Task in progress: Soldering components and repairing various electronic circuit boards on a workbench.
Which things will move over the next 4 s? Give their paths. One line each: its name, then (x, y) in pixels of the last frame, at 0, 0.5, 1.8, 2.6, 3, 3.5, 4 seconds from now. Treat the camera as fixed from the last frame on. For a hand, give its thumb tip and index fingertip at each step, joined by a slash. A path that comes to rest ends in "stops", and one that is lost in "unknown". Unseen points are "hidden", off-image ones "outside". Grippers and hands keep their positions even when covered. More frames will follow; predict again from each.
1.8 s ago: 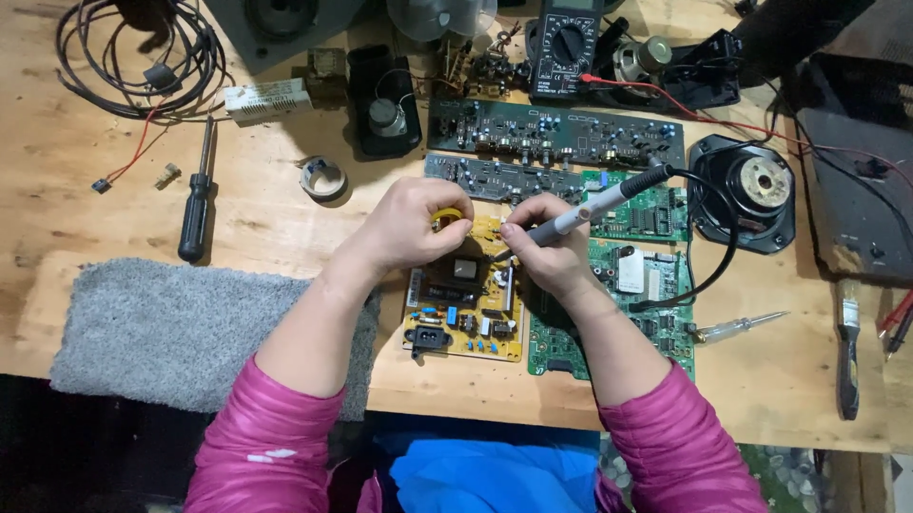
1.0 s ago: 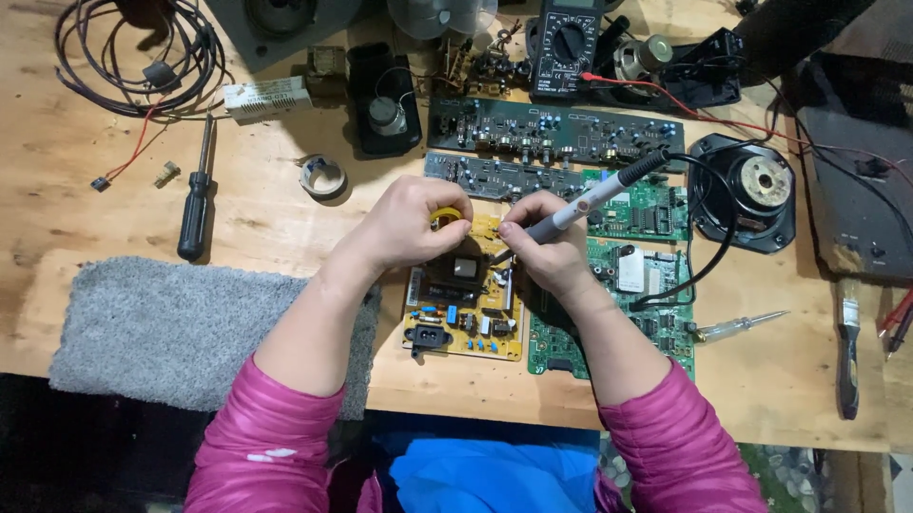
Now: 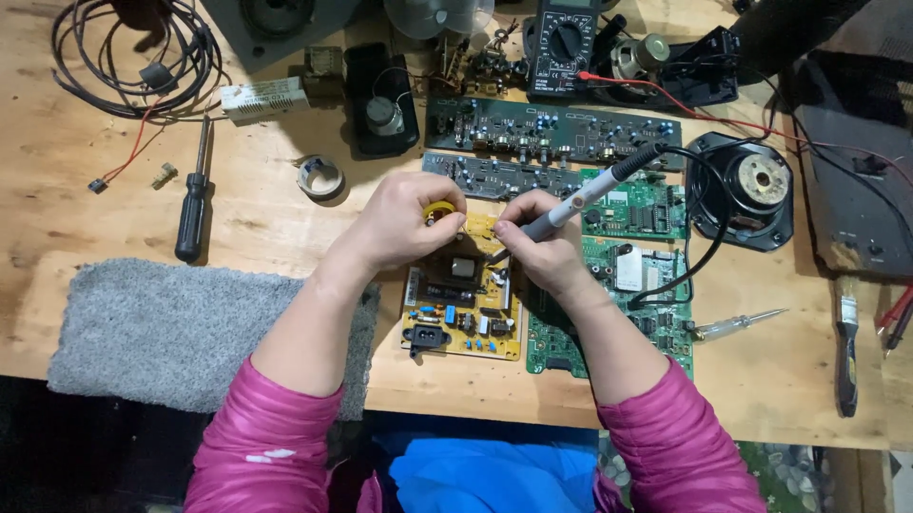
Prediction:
grey soldering iron: (575, 202) (583, 195) (589, 194) (593, 200) (606, 198) (615, 203) (641, 188)
yellow solder wire spool: (438, 212) (447, 216) (441, 215) (416, 186) (475, 211) (492, 229) (483, 224)
left hand: (463, 217)/(462, 215) (469, 224)/(469, 218) (462, 221)/(465, 219) (447, 182)/(457, 179) (483, 199)/(490, 181) (505, 217)/(510, 197) (495, 210)/(504, 192)
right hand: (492, 220)/(501, 222) (505, 213)/(511, 217) (506, 210)/(510, 215) (524, 200)/(526, 203) (510, 212)/(516, 188) (522, 208)/(529, 204) (561, 186)/(567, 199)

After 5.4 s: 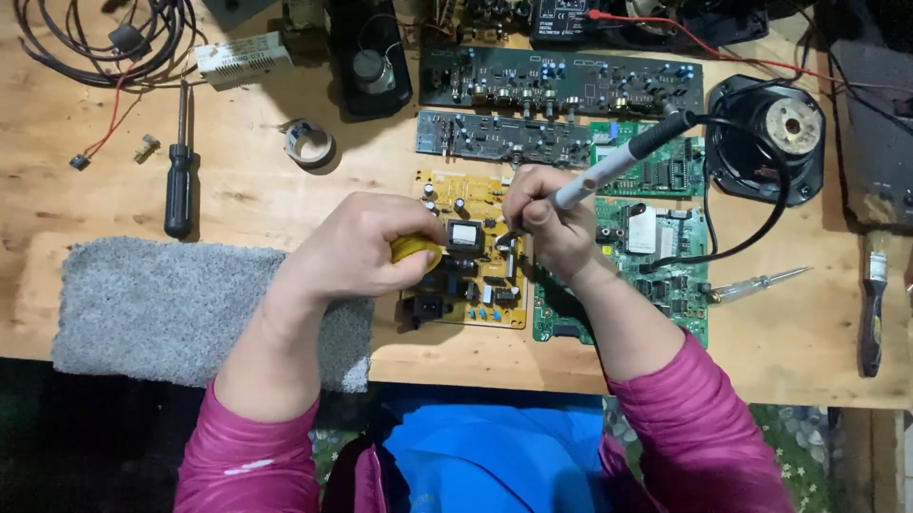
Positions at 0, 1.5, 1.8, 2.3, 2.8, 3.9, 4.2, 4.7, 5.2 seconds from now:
grey soldering iron: (593, 180) (584, 179) (566, 195) (564, 198) (563, 199) (579, 172) (602, 161) (595, 163) (581, 169)
yellow solder wire spool: (415, 254) (425, 260) (429, 268) (431, 271) (433, 273) (420, 236) (436, 197) (432, 192) (441, 204)
left hand: (434, 253)/(447, 244) (442, 261)/(449, 259) (445, 264)/(452, 259) (447, 269)/(453, 262) (447, 268)/(452, 264) (436, 229)/(449, 222) (446, 189)/(464, 186) (440, 179)/(459, 182) (451, 188)/(467, 193)
right hand: (533, 203)/(512, 223) (517, 207)/(511, 230) (497, 221)/(502, 239) (495, 223)/(502, 240) (491, 223)/(502, 241) (516, 193)/(511, 220) (537, 182)/(522, 210) (533, 185)/(516, 212) (519, 190)/(508, 214)

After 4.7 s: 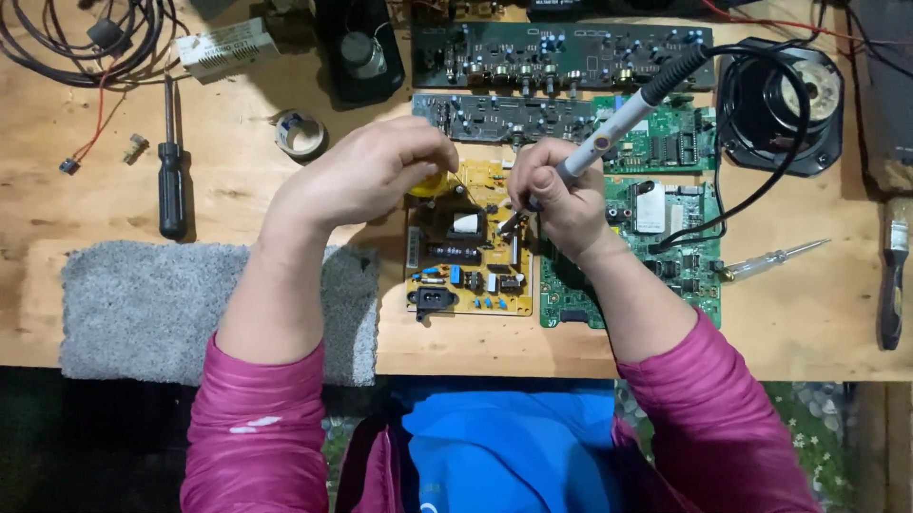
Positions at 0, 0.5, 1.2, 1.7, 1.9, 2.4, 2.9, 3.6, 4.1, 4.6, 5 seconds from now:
grey soldering iron: (599, 143) (584, 149) (577, 153) (577, 154) (576, 153) (595, 150) (582, 161) (580, 160) (579, 159) (593, 152) (579, 152)
right hand: (534, 168)/(518, 197) (519, 175)/(509, 200) (511, 182)/(509, 208) (510, 181)/(505, 208) (510, 182)/(507, 209) (525, 177)/(518, 205) (510, 186)/(511, 212) (512, 183)/(513, 208) (512, 182)/(513, 207) (523, 181)/(513, 205) (514, 179)/(501, 201)

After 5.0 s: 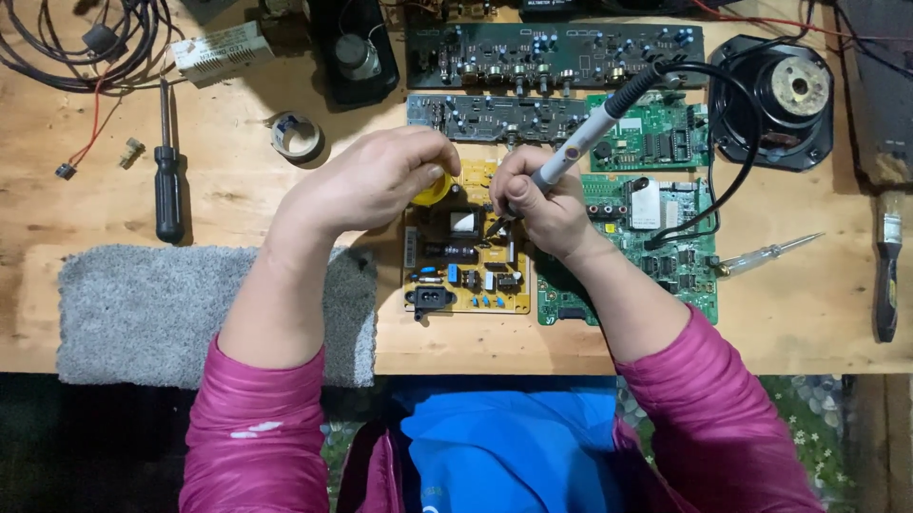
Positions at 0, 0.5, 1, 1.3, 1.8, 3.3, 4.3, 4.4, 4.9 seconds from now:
grey soldering iron: (575, 148) (584, 139) (587, 130) (589, 129) (584, 132) (578, 193) (569, 202) (567, 203) (561, 204)
yellow solder wire spool: (431, 187) (445, 147) (458, 152) (463, 157) (463, 161) (410, 203) (416, 219) stops
left hand: (438, 166)/(453, 174) (455, 134)/(469, 145) (468, 137)/(481, 151) (475, 138)/(489, 154) (475, 141)/(490, 158) (423, 210)/(431, 206) (422, 222)/(429, 221) stops
right hand: (510, 176)/(498, 199) (518, 172)/(503, 191) (524, 158)/(508, 183) (525, 156)/(506, 185) (520, 158)/(503, 185) (498, 219)/(502, 234) (486, 225)/(499, 238) stops

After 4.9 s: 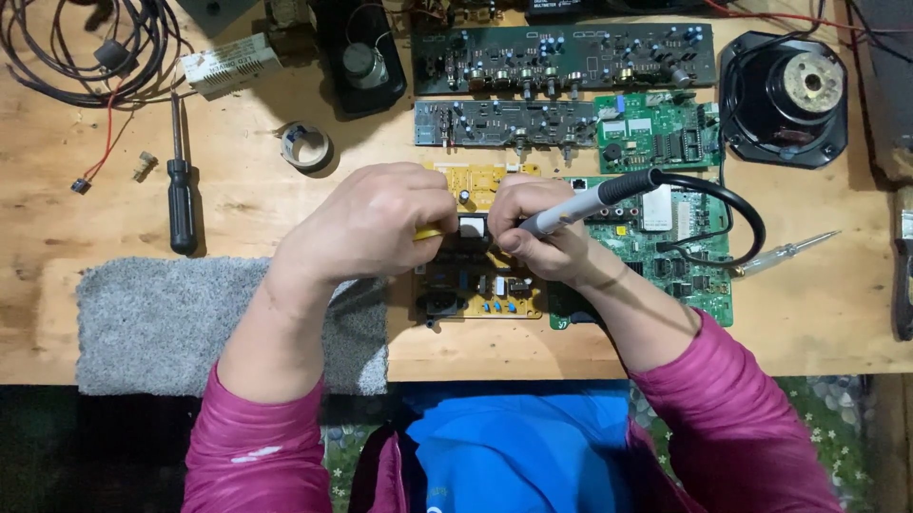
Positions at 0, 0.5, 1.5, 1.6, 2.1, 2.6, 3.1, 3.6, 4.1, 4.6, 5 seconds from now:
grey soldering iron: (571, 211) (587, 199) (575, 191) (575, 191) (577, 186) (569, 190) (572, 181) (568, 180) (578, 187) stops
yellow solder wire spool: (427, 232) (426, 234) (442, 235) (442, 235) (442, 238) (442, 238) (450, 238) (450, 239) (429, 234) stops
left hand: (433, 236)/(434, 232) (441, 235)/(440, 234) (441, 236)/(450, 232) (442, 236)/(449, 233) (445, 241)/(452, 236) (448, 237)/(455, 234) (457, 238)/(462, 233) (456, 239)/(466, 231) (435, 238)/(442, 236) stops
right hand: (493, 234)/(506, 247) (505, 227)/(515, 241) (502, 219)/(518, 238) (502, 220)/(518, 238) (505, 221)/(518, 239) (499, 224)/(516, 240) (506, 220)/(520, 235) (504, 219)/(519, 234) (505, 224)/(515, 241) stops

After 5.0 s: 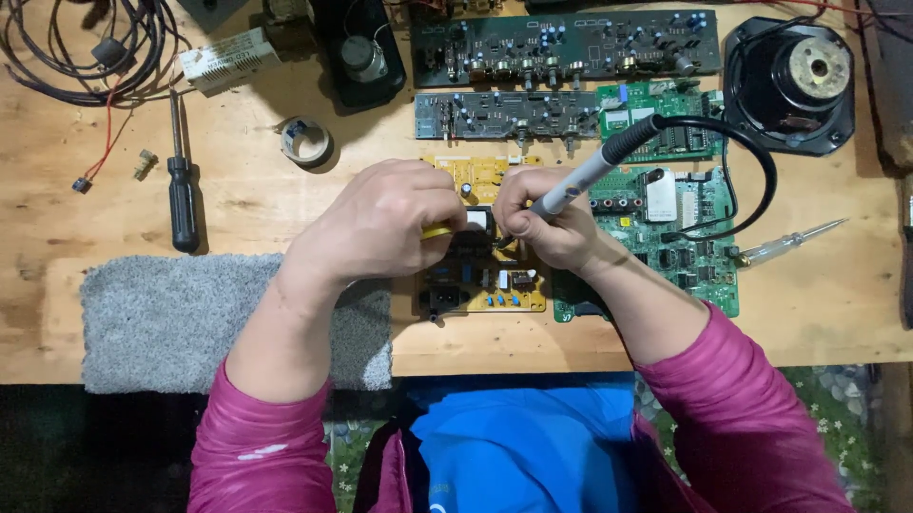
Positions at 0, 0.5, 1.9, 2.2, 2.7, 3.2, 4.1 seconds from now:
grey soldering iron: (578, 182) (577, 180) (568, 181) (567, 181) (620, 141) (589, 166) (589, 162)
yellow solder wire spool: (435, 231) (431, 230) (437, 238) (437, 238) (421, 228) (422, 222) (447, 200)
left hand: (441, 237)/(446, 231) (440, 236)/(447, 231) (436, 235)/(449, 239) (438, 235)/(452, 237) (436, 234)/(443, 236) (433, 229)/(443, 229) (439, 187)/(459, 199)
right hand: (503, 216)/(513, 235) (502, 216)/(512, 234) (499, 223)/(510, 240) (500, 225)/(511, 241) (557, 183)/(528, 213) (517, 206)/(512, 229) (519, 199)/(511, 221)

